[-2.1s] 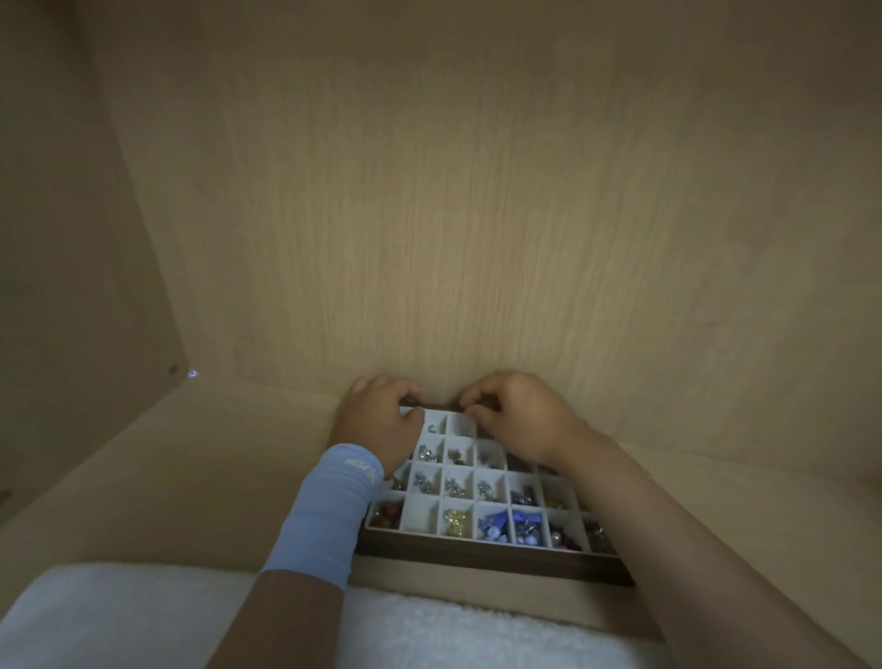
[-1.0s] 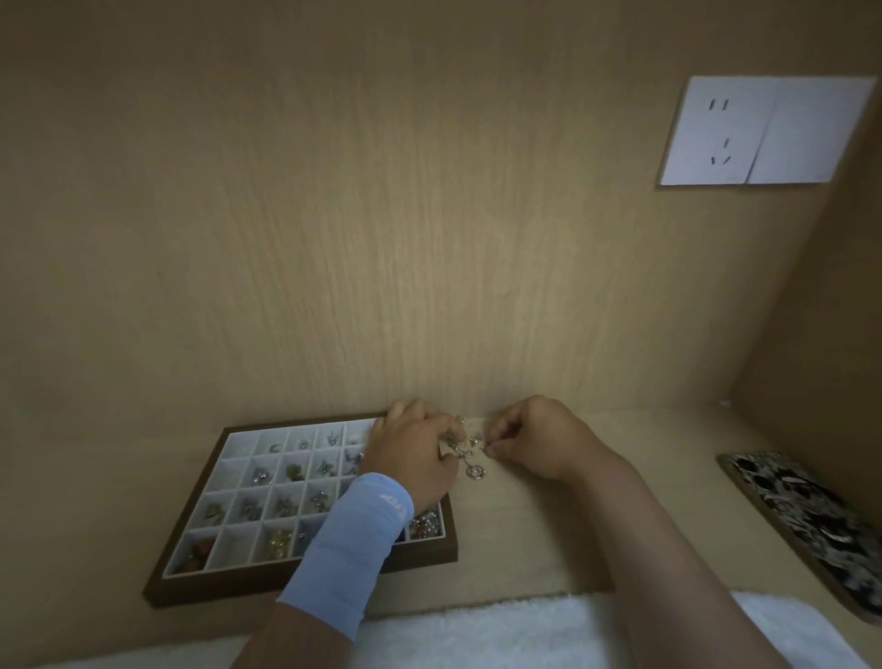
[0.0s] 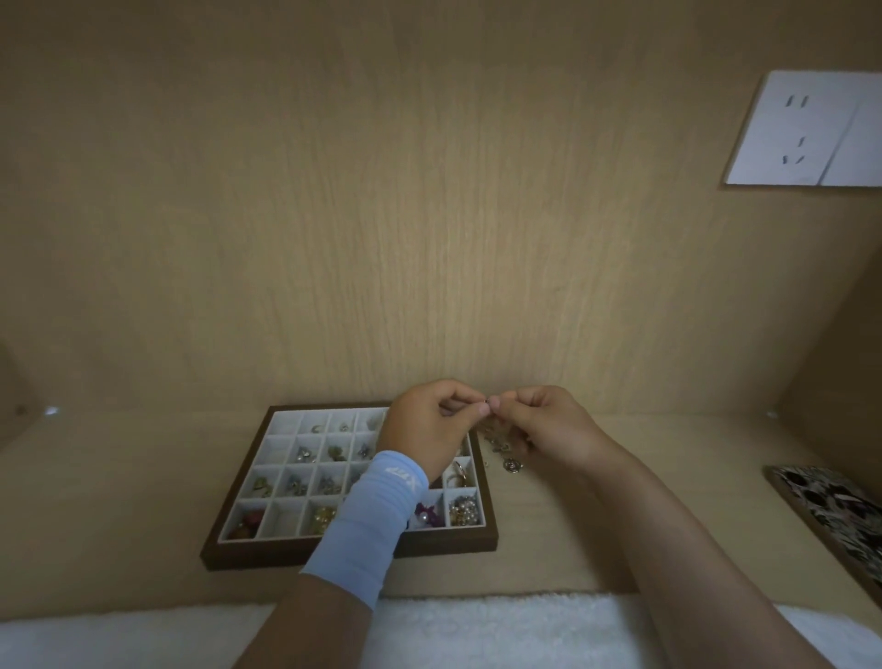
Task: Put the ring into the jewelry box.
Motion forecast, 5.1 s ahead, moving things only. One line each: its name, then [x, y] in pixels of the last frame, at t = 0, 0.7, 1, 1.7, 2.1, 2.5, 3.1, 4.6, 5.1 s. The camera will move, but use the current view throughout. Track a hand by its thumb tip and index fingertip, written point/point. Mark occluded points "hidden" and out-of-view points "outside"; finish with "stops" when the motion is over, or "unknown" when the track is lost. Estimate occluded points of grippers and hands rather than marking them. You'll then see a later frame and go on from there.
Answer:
small silver earring: [488, 403] [366, 357] [337, 353] [373, 381] [380, 393] [370, 409] [365, 423] hidden hidden
left hand: [487, 404]/[489, 403] [358, 360]/[362, 359] [329, 356]/[335, 353] [349, 389]/[361, 388] [364, 412]/[375, 419] [309, 402]/[330, 402] [342, 401]/[365, 398] [487, 418]/[485, 410] [485, 418]/[493, 416]
right hand: [491, 399]/[486, 420] [374, 349]/[369, 362] [339, 350]/[334, 354] [379, 371]/[376, 379] [384, 384]/[383, 390] [375, 396]/[374, 405] [404, 374]/[399, 382] [491, 405]/[483, 407] [502, 428]/[482, 415]

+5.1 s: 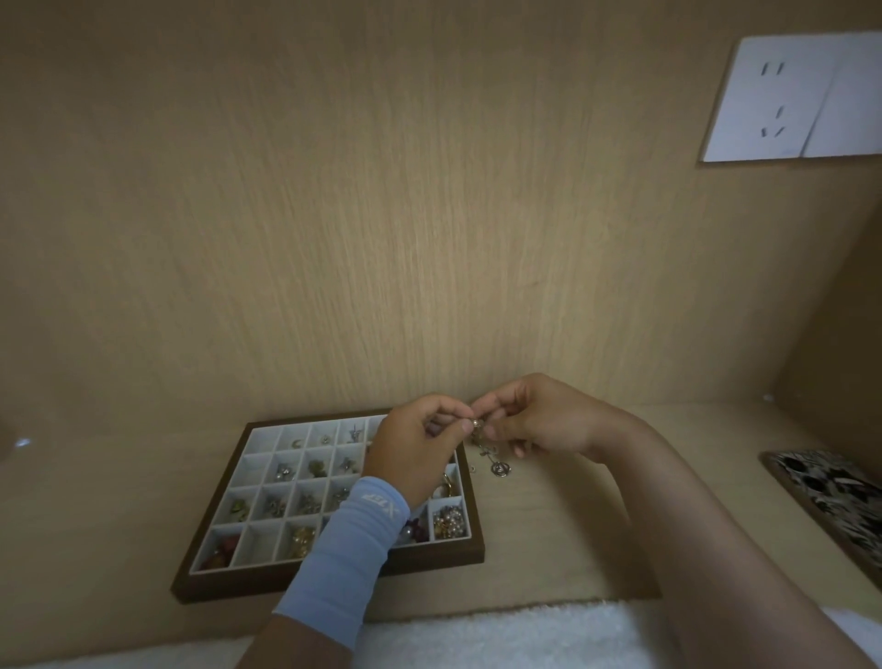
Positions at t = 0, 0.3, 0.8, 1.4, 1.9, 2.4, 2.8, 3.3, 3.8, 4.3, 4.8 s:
silver stud earring: [477, 423] [443, 404] [273, 492] [258, 548] stops
tiny silver earring: hidden hidden hidden hidden hidden hidden [466, 417] [458, 398] [425, 398] [335, 391] [266, 389]
left hand: [469, 423]/[476, 421] [432, 403]/[440, 403] [261, 504]/[260, 502] [240, 526]/[243, 528] [387, 457]/[398, 465] [468, 427]/[468, 409] [461, 425]/[464, 400] [454, 403]/[456, 391] [419, 403]/[422, 396] [329, 397]/[330, 390] [262, 393]/[271, 394]
right hand: [487, 432]/[466, 419] [452, 407]/[443, 402] [258, 517]/[260, 507] [264, 522]/[247, 527] [470, 407]/[460, 413] [483, 422]/[466, 420] [483, 420]/[476, 427] [462, 402]/[459, 395] [430, 398]/[426, 407] [341, 383]/[339, 391] [269, 381]/[268, 390]

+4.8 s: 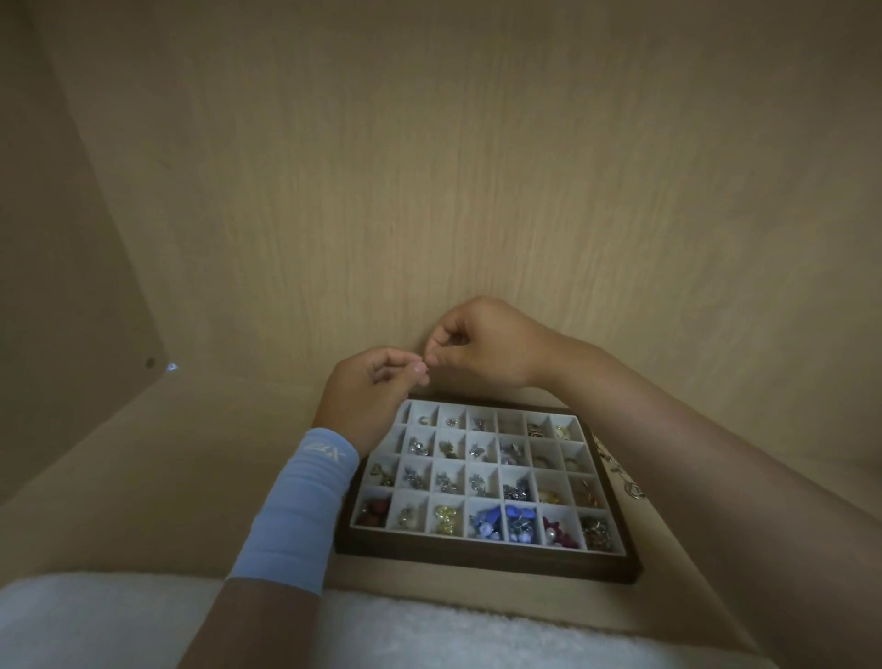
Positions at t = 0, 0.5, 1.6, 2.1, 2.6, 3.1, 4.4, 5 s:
tiny silver earring: [425, 363] [453, 414] hidden hidden hidden hidden hidden hidden
small metal ear hoop: hidden hidden [616, 434] [627, 434] [633, 414] [547, 395] hidden hidden
left hand: [419, 365]/[427, 368] [429, 404]/[435, 393] [623, 466]/[607, 423] [622, 475]/[614, 418] [610, 418]/[621, 405] [526, 393]/[532, 393] [515, 410]/[525, 384] [621, 466]/[608, 434]
right hand: [428, 355]/[426, 364] [454, 407]/[460, 412] [622, 441]/[608, 428] [620, 436]/[612, 438] [614, 406]/[614, 423] [536, 385]/[533, 390] [626, 439]/[610, 439] [624, 472]/[630, 477]

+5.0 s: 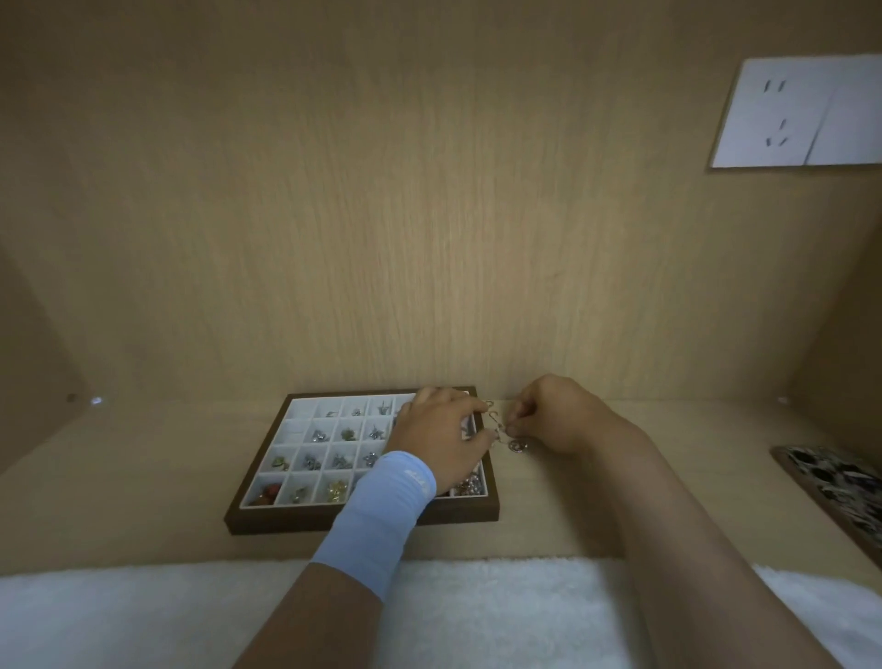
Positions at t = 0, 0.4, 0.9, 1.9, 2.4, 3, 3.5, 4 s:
small silver jewel piece: [507, 432] [485, 384] [460, 370] [299, 394] [293, 410] [299, 411] stops
left hand: [493, 424]/[488, 401] [483, 390]/[497, 375] [445, 379]/[453, 368] [298, 402]/[301, 406] [292, 401]/[291, 403] [300, 389]/[309, 379] [496, 424]/[498, 412] [500, 442]/[502, 412]
right hand: [509, 433]/[512, 435] [492, 378]/[488, 389] [466, 364]/[462, 371] [305, 388]/[302, 393] [292, 396]/[294, 399] [357, 367]/[349, 368] [526, 438]/[521, 430] [517, 426]/[527, 437]

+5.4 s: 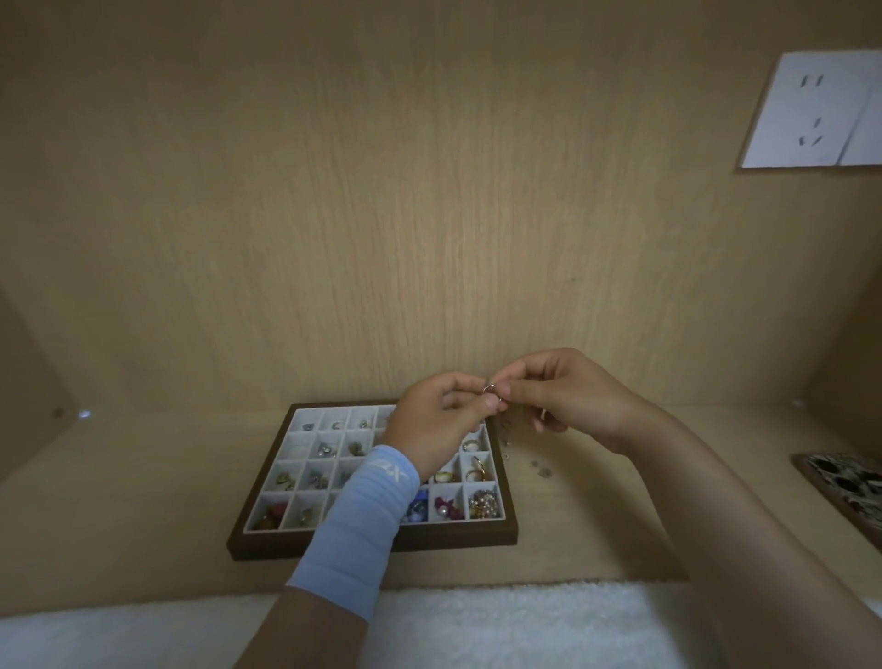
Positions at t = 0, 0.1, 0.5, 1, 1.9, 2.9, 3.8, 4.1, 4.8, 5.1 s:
small silver charm: [543, 472] [543, 472] [551, 474] [532, 430] [366, 385] [306, 426] stops
silver ring: [489, 389] [492, 392] [509, 427] [525, 462] hidden [506, 489] [526, 478] [503, 425] [341, 388] [280, 386]
left hand: [494, 398]/[493, 392] [495, 400]/[495, 398] [508, 425]/[510, 429] [530, 454]/[530, 457] [362, 401]/[363, 392] [301, 422]/[310, 395] [515, 464]/[518, 439] [504, 440]/[505, 423] [336, 392]/[339, 396] [281, 396]/[285, 400]
right hand: [498, 388]/[488, 392] [499, 391]/[495, 390] [549, 483]/[543, 466] [535, 436]/[535, 437] [366, 392]/[370, 383] [368, 383]/[356, 390] [528, 493]/[525, 477] [508, 429]/[505, 426] [349, 400]/[348, 395] [295, 392]/[293, 386]

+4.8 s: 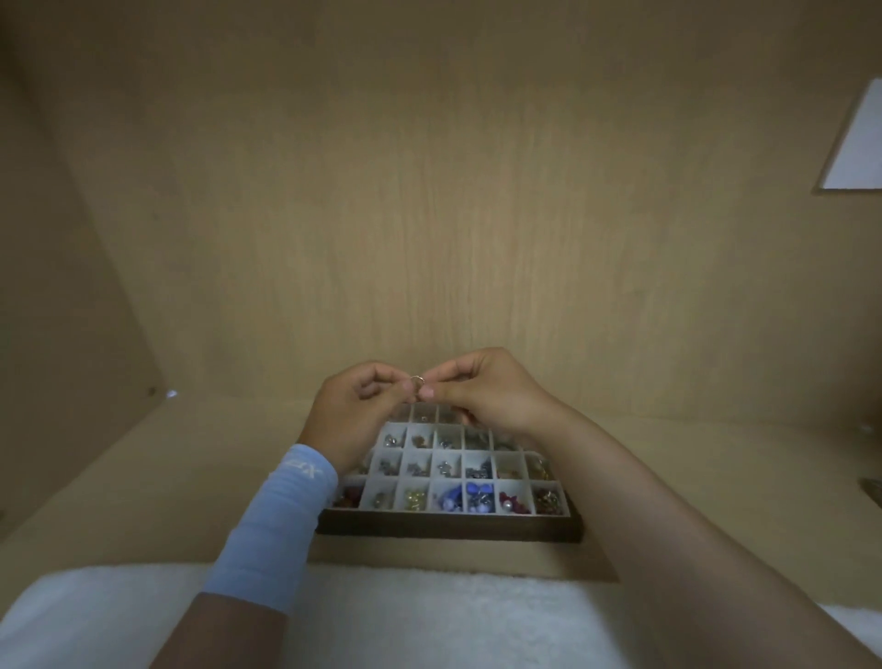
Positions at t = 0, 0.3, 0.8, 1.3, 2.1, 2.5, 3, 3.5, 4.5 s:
silver ring: [418, 382] [358, 378] [351, 419] [356, 437] [369, 437] [369, 437] [369, 437] [369, 437] hidden
small shiny ear cuff: hidden hidden hidden hidden hidden [556, 436] [552, 414] [544, 398] [481, 367]
left hand: [410, 385]/[413, 390] [356, 386]/[359, 391] [352, 424]/[353, 414] [345, 417]/[355, 410] [551, 432]/[562, 413] [550, 432]/[561, 418] [553, 425]/[556, 409] [542, 399]/[545, 395] [482, 372]/[476, 363]
right hand: [422, 393]/[419, 390] [371, 383]/[367, 378] [356, 431]/[359, 427] [357, 430]/[359, 429] [574, 443]/[564, 436] [556, 437]/[555, 440] [555, 405]/[556, 422] [562, 393]/[560, 399] [483, 367]/[479, 371]

